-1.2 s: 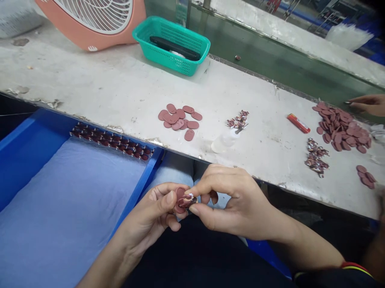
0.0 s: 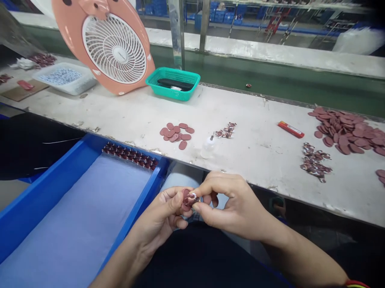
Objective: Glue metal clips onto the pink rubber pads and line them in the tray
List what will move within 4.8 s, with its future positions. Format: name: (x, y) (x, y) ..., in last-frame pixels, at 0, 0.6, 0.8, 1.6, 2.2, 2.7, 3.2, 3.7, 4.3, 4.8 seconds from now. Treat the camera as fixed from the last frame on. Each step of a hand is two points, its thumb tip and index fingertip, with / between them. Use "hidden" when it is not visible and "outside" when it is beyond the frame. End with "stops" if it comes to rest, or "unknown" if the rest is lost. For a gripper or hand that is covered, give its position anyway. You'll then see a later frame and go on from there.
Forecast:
pink oval rubber pad: (186, 200) (204, 193) (202, 184) (164, 192) (167, 196) (168, 194) (166, 193) (165, 197) (167, 193) (168, 194)
small maroon and silver clip: (192, 198) (210, 190) (208, 181) (167, 190) (171, 197) (172, 198) (171, 198) (170, 208) (171, 198) (171, 197)
left hand: (185, 191)/(192, 198) (205, 184)/(207, 192) (201, 176)/(206, 185) (160, 186)/(172, 191) (165, 189)/(174, 191) (167, 189)/(174, 186) (164, 190)/(172, 188) (165, 196)/(171, 192) (166, 190)/(175, 188) (167, 189)/(175, 191)
right hand: (200, 203)/(193, 203) (217, 194)/(211, 196) (215, 188)/(208, 189) (172, 194)/(167, 193) (176, 201)/(170, 197) (177, 199)/(171, 197) (176, 199)/(169, 196) (171, 209)/(168, 206) (172, 202)/(168, 197) (170, 204)/(168, 197)

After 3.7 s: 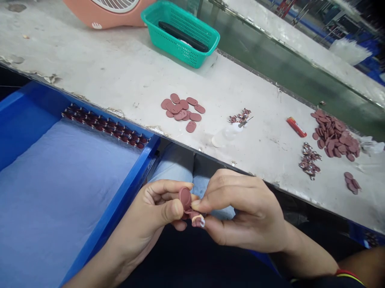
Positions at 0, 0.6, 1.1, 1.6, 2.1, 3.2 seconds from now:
pink oval rubber pad: (185, 200) (182, 191) (181, 191) (172, 189) (171, 191) (127, 163)
small maroon and silver clip: (196, 218) (190, 199) (189, 197) (171, 186) (174, 193) (119, 171)
left hand: (187, 200)/(190, 191) (184, 188)/(188, 183) (183, 186)/(189, 187) (173, 189)/(181, 178) (166, 186)/(172, 189) (125, 173)/(123, 175)
right hand: (195, 217)/(197, 217) (192, 205)/(189, 200) (191, 209)/(189, 201) (212, 180)/(214, 168) (183, 203)/(176, 189) (127, 174)/(121, 169)

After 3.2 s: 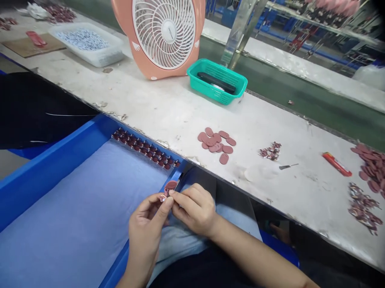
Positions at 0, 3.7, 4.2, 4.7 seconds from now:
large blue plastic tray: (84, 212) (84, 212) (84, 212) (104, 204)

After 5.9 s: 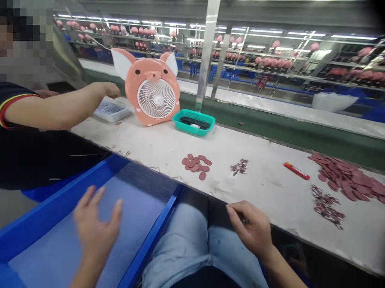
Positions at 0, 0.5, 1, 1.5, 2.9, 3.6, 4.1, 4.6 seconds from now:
clear glue bottle with needle tip: (224, 179) (224, 179) (224, 179) (224, 179) (229, 190) (234, 209) (243, 220) (255, 234)
pink round rubber pad: hidden hidden hidden hidden (208, 200) (193, 202) (203, 210) (205, 210)
small maroon and silver clip: (240, 123) (240, 123) (240, 123) (262, 121) hidden hidden hidden hidden
left hand: (121, 202)/(106, 188) (153, 202)/(154, 192) unknown
right hand: (230, 210)/(228, 212) (261, 194)/(258, 195) (254, 131)/(257, 129) (257, 130)/(260, 128) (217, 192)/(220, 194) (232, 213)/(230, 202) unknown

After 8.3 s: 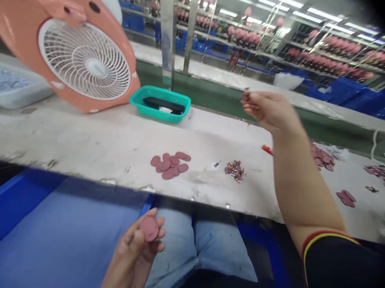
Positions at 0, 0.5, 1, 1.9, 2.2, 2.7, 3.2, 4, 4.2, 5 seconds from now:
pink round rubber pad: (149, 229) (166, 285) (170, 275) (171, 269) (171, 267) (168, 264) outside (160, 264) (154, 268) (126, 245)
small maroon and silver clip: (247, 95) outside outside outside outside outside hidden outside outside (94, 285)
left hand: (145, 229)/(150, 214) (159, 284)/(175, 266) (164, 276)/(179, 256) (168, 264)/(175, 261) (168, 266)/(177, 257) (171, 264)/(176, 249) outside/(177, 269) (164, 267)/(168, 252) (156, 266)/(164, 251) (109, 258)/(121, 239)
right hand: (261, 96)/(239, 118) (179, 278)/(168, 273) (183, 275)/(177, 271) (183, 271)/(176, 266) (184, 269)/(177, 271) (180, 273)/(176, 273) outside (173, 276)/(168, 275) (166, 282)/(156, 274) (135, 256)/(130, 246)

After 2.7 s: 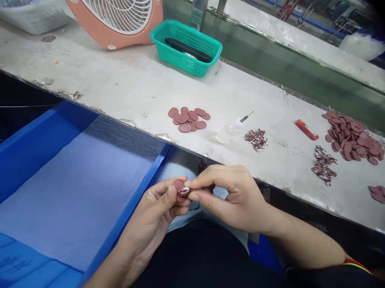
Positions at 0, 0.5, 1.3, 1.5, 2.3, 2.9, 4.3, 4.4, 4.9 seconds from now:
pink round rubber pad: (179, 189) (182, 203) (172, 189) (166, 190) (143, 168) (98, 163) hidden hidden hidden
small maroon and silver clip: (186, 191) hidden (167, 196) (157, 197) (117, 174) (83, 158) hidden hidden hidden
left hand: (183, 187)/(187, 183) (184, 205)/(188, 192) (176, 190)/(179, 184) (168, 187)/(175, 182) (129, 175)/(138, 168) (95, 159)/(104, 162) (99, 117)/(93, 116) (95, 121)/(89, 119) (106, 120)/(101, 117)
right hand: (191, 195)/(187, 194) (201, 212)/(187, 210) (183, 197)/(180, 195) (177, 199)/(170, 191) (151, 178)/(147, 170) (113, 179)/(110, 173) (169, 174)/(160, 171) (181, 176)/(172, 172) (190, 183)/(180, 179)

